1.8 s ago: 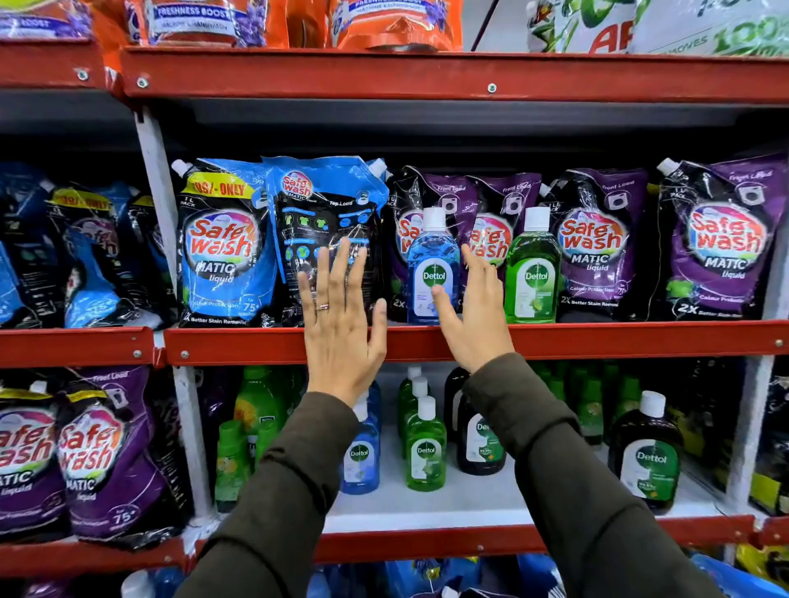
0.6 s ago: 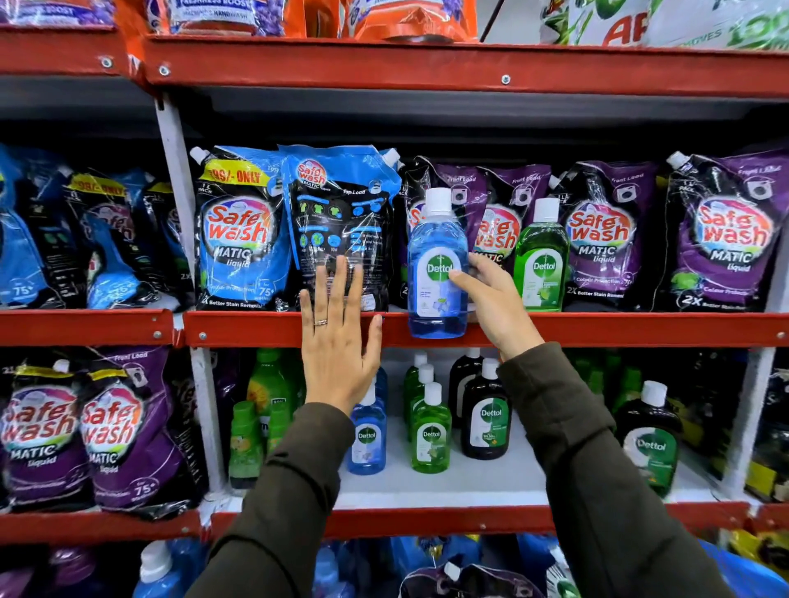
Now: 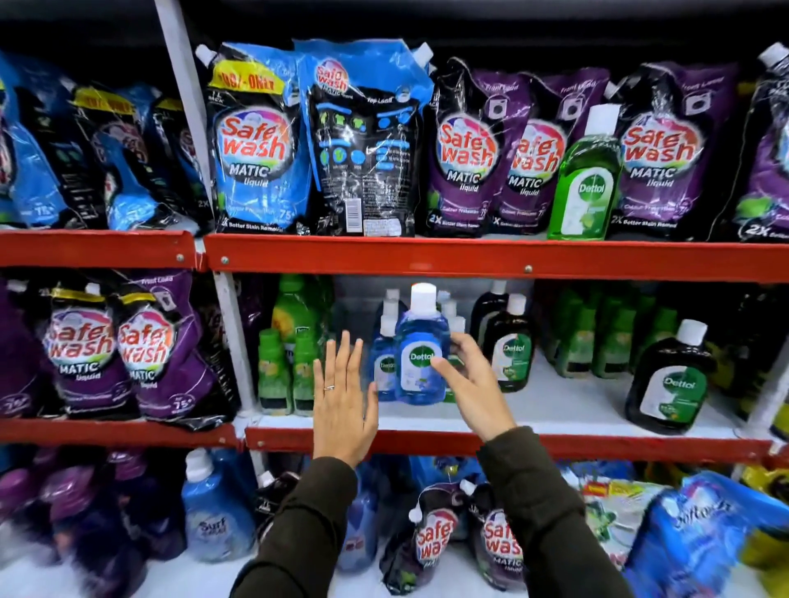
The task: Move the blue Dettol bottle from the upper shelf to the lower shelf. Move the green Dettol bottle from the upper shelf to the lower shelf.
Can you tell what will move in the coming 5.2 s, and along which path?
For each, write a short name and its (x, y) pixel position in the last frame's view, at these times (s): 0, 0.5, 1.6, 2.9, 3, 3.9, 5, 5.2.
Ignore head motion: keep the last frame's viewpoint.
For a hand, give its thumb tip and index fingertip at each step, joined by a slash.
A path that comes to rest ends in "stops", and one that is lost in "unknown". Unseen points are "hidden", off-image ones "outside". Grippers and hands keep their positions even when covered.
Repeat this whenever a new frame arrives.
blue Dettol bottle: (422, 349) (396, 375) (387, 378) stops
green Dettol bottle: (588, 180) (588, 180) (588, 180) (583, 180) (581, 176) (545, 267) (460, 379) (459, 381)
left hand: (370, 382)/(355, 340) (366, 421)/(353, 391) (384, 401)/(371, 361) (496, 260)/(477, 210) (496, 260)/(477, 211) (473, 342)/(458, 293) (446, 453)/(438, 427) (447, 454)/(438, 428)
right hand: (435, 359)/(434, 339) (409, 385)/(415, 367) (438, 379)/(451, 347) (588, 190)/(588, 183) (588, 182)/(588, 175) (552, 272)/(552, 255) (467, 385)/(471, 368) (465, 389)/(470, 371)

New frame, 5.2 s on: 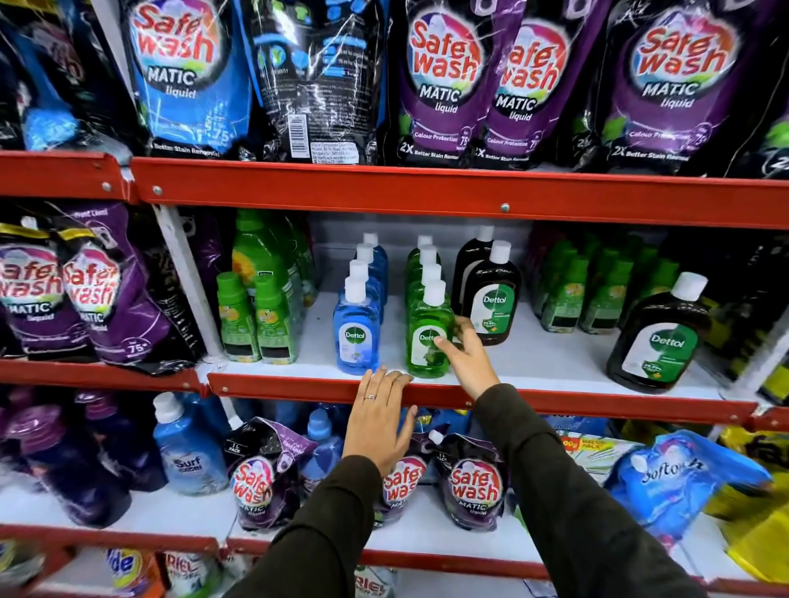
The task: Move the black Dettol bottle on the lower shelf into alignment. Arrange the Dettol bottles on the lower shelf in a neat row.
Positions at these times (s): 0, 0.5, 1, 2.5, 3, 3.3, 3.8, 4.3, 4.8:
black Dettol bottle: (661, 338) (661, 338) (688, 345) (515, 332) (521, 332) (520, 330) (513, 329) (505, 326) (505, 326)
left hand: (413, 405)/(407, 379) (415, 405)/(406, 381) (427, 400)/(407, 382) (442, 409)/(406, 374) (522, 349)/(477, 315) (510, 325)/(476, 312) (508, 330)/(475, 312) (462, 356)/(441, 326) (415, 323)/(411, 309)
right hand: (437, 340)/(445, 323) (491, 337)/(499, 319) (652, 336)/(715, 339) (511, 349)/(521, 325) (547, 325)/(542, 318) (548, 329)/(531, 328) (539, 330)/(524, 324) (512, 354)/(503, 331) (458, 333)/(450, 318)

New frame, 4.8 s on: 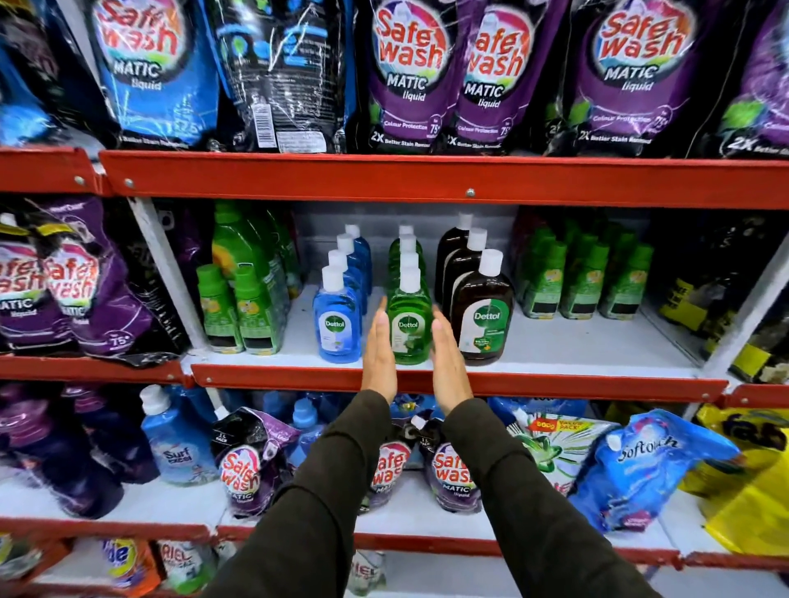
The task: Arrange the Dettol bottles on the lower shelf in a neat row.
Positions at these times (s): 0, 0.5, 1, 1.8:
left hand: (389, 310)/(389, 297) (390, 313)/(385, 298) (314, 319)/(306, 297) (308, 302)/(312, 294)
right hand: (430, 318)/(426, 305) (430, 321)/(426, 307) (373, 328)/(364, 317) (332, 322)/(352, 311)

